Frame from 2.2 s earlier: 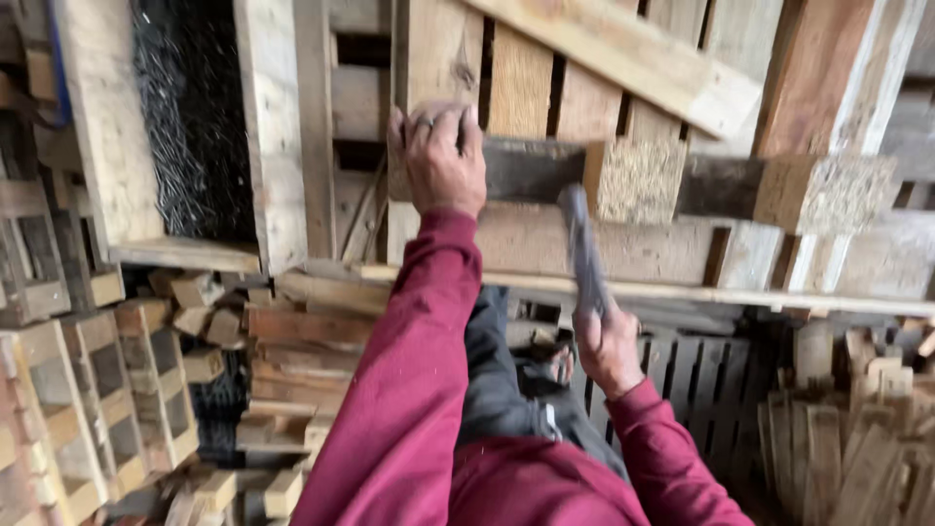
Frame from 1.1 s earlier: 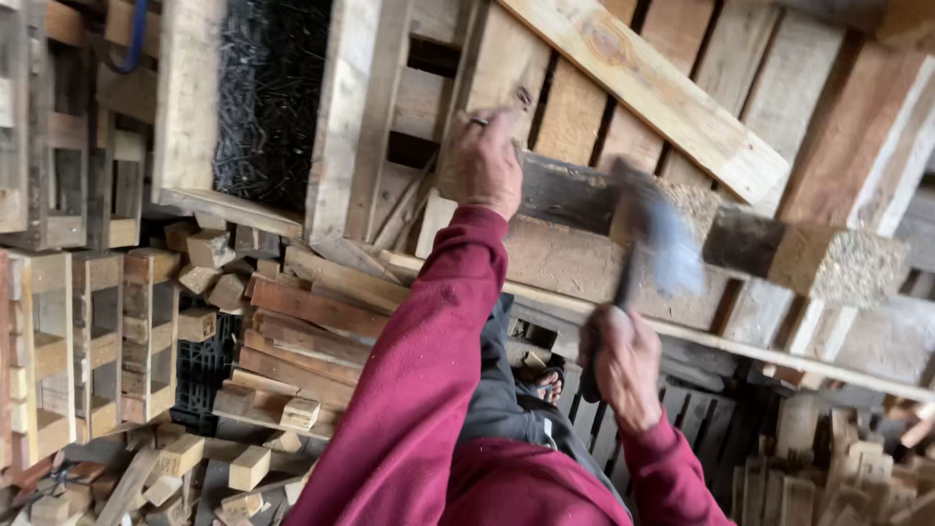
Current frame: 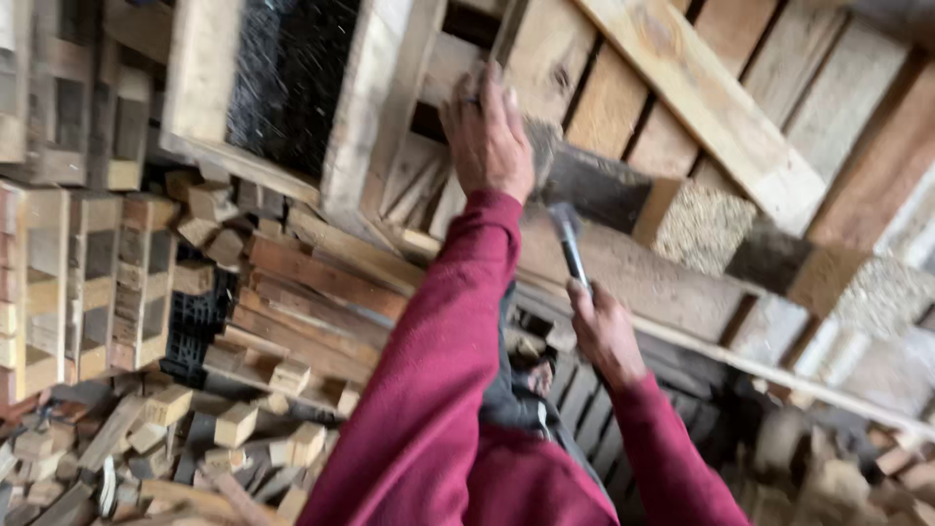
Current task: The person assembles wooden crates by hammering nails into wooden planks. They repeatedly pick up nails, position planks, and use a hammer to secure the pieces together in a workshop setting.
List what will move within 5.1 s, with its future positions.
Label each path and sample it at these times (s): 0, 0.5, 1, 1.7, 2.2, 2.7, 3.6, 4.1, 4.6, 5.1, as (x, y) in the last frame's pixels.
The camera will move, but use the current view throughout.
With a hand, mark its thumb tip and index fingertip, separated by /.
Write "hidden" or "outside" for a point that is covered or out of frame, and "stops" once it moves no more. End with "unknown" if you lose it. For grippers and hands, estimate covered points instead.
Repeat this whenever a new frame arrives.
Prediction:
claw hammer with black grip: (576, 270) (592, 264) (603, 309) (684, 351) (774, 385) (720, 367) (639, 443) (815, 475) (729, 333) (759, 366)
left hand: (512, 88)/(493, 53) (510, 97)/(498, 60) (498, 115)/(504, 82) (698, 195)/(682, 177) (697, 188)/(678, 169) (705, 189)/(689, 170) (692, 187)/(670, 178) stops
right hand: (580, 281)/(577, 298) (590, 290)/(587, 315) (603, 338)/(588, 355) (692, 373)/(643, 383) (745, 406)/(704, 407) (698, 385)/(672, 392) (688, 443)/(711, 431) (770, 430)/(735, 416) (716, 355)/(701, 356) (745, 393)/(768, 409)

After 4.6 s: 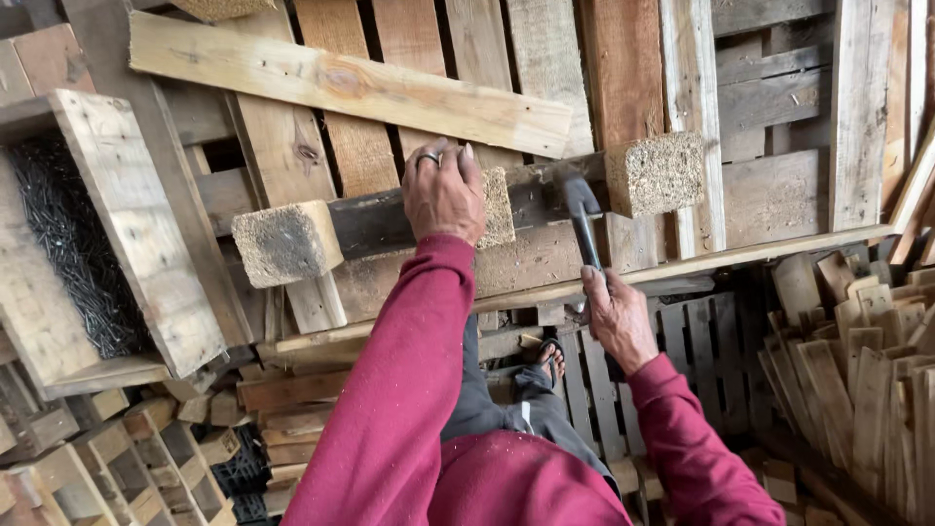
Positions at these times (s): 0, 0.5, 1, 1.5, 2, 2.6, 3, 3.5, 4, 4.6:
claw hammer with black grip: (590, 251) (624, 267) (623, 267) (642, 253) (622, 254) (559, 34) (530, 13) stops
pale wooden plank with a knot: (352, 86) (352, 86) (352, 86) (352, 86) (352, 86) (352, 86) (338, 78) (393, 105) (467, 208) (452, 228)
left hand: (466, 152)/(455, 155) (464, 155)/(454, 156) (463, 156)/(454, 157) (468, 146)/(459, 154) (477, 144)/(468, 150) (476, 164)/(477, 148) (466, 157)/(460, 132) (368, 102)/(387, 110) (470, 241)/(455, 258) (508, 255)/(497, 181)
right hand: (584, 278)/(586, 282) (625, 298)/(654, 300) (635, 292)/(649, 302) (651, 272)/(630, 302) (621, 284)/(601, 315) (566, 45)/(582, 45) (512, 157)/(508, 88) (565, 180)/(553, 140) (626, 211)/(614, 167) (677, 206)/(674, 195)

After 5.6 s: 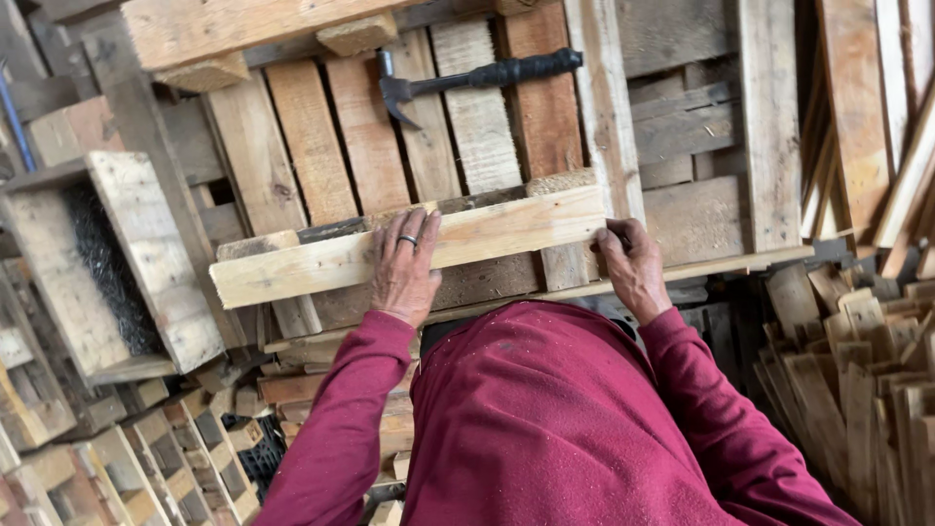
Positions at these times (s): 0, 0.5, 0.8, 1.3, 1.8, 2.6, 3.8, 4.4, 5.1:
pale wooden plank with a knot: (412, 245) (418, 212) stops
handful of dark nails: hidden hidden hidden hidden hidden (76, 298) (126, 313) (124, 310) (112, 281)
left hand: (439, 273)/(435, 210) (401, 281)/(390, 268) (192, 302)/(187, 296) (134, 322)/(125, 318) (122, 319)/(109, 318) (62, 293)/(70, 286) (85, 307)/(101, 296) (85, 302)/(108, 291) (69, 266)/(81, 239)
right hand: (604, 233)/(603, 227) (566, 162)/(564, 157) (330, 227)/(327, 220) (108, 266)/(94, 269) (158, 272)/(141, 275) (115, 268)/(110, 264) (112, 245)/(124, 231) (127, 249)/(140, 239) (116, 239)/(133, 237)

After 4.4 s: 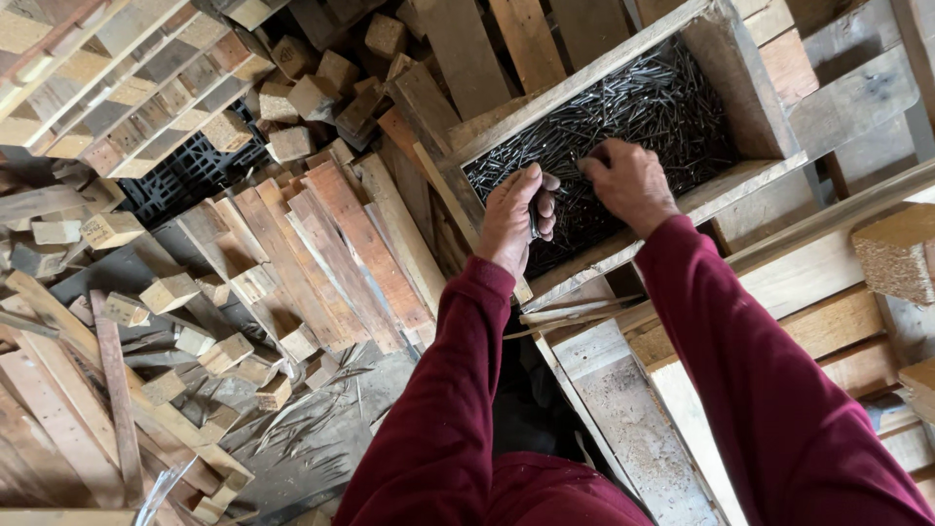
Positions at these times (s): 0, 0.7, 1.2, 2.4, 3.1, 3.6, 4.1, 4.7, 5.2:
claw hammer with black grip: (868, 470) (868, 470) (868, 470) outside outside outside outside outside outside
handful of dark nails: (538, 216) (627, 265) (780, 467) outside (717, 464) outside outside outside outside
left hand: (537, 166)/(554, 185) (644, 220)/(671, 211) (827, 442)/(817, 450) outside/(739, 521) (742, 484)/(732, 466) outside outside outside outside
right hand: (584, 158)/(591, 161) (697, 279)/(685, 274) (817, 503)/(801, 489) outside outside outside outside outside outside

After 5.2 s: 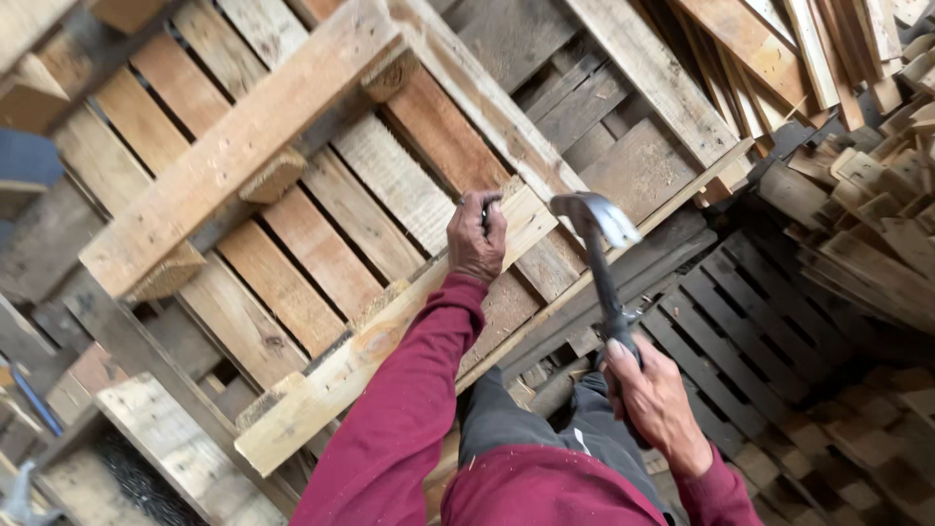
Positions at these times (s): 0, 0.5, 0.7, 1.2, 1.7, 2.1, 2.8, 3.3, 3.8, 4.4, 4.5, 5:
claw hammer with black grip: (606, 292) (637, 349) (595, 335) (816, 461) (636, 318) (568, 265) (582, 299) (557, 292) (557, 277) (603, 202) (760, 269) (616, 256)
handful of dark nails: (486, 213) (474, 212) (469, 211) (457, 210) (455, 209) (455, 207) (464, 215) (493, 226) (431, 205) (437, 201) (432, 194) (423, 221)
left hand: (498, 208)/(496, 195) (513, 272)/(478, 220) (515, 269)/(477, 220) (460, 215)/(457, 204) (459, 198)/(462, 194) (459, 199)/(461, 203) (486, 205)/(484, 212) (510, 220)/(507, 213) (430, 201)/(435, 188) (428, 190)/(439, 187) (433, 191)/(434, 180) (407, 214)/(429, 202)
right hand: (611, 346)/(607, 365) (612, 401)/(609, 411) (584, 389)/(589, 395) (810, 458)/(716, 396) (848, 399)/(798, 391) (590, 317)/(595, 335) (592, 333)/(591, 341) (588, 337)/(590, 348) (612, 308)/(612, 327) (683, 319)/(659, 312) (827, 291)/(742, 287) (626, 320)/(625, 326)

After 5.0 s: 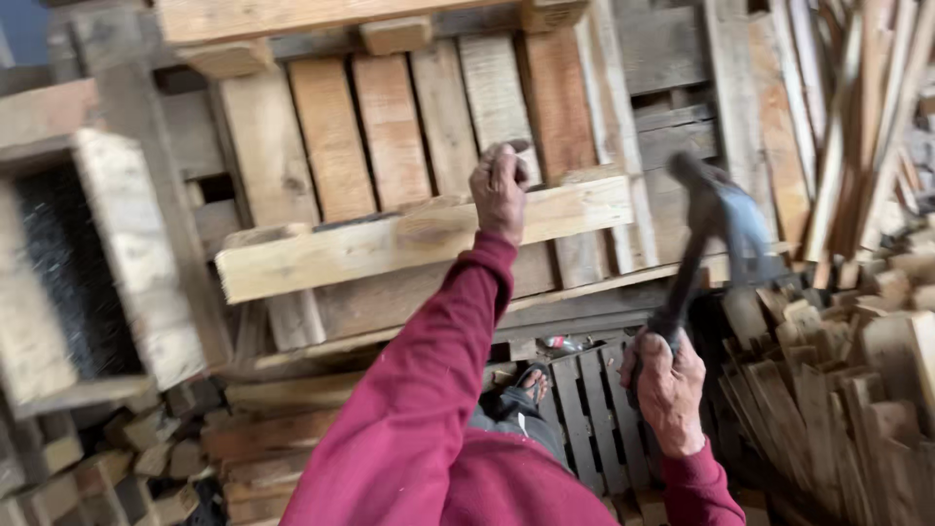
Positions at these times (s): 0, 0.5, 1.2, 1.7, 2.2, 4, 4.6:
claw hammer with black grip: (685, 278) (479, 272) (418, 292) (356, 269) (421, 299) (358, 254) (357, 245)
handful of dark nails: (517, 167) (367, 335) (273, 244) hidden hidden hidden hidden
left hand: (509, 152)/(530, 153) (351, 307)/(361, 309) (282, 229)/(281, 223) (292, 225)/(296, 222) (210, 200)/(221, 216) (195, 231)/(202, 228) (175, 225)/(163, 224)
right hand: (648, 338)/(637, 345) (486, 334)/(487, 337) (425, 328)/(441, 332) (377, 308)/(398, 315) (434, 341)/(453, 347) (384, 276)/(403, 291) (391, 278)/(407, 280)

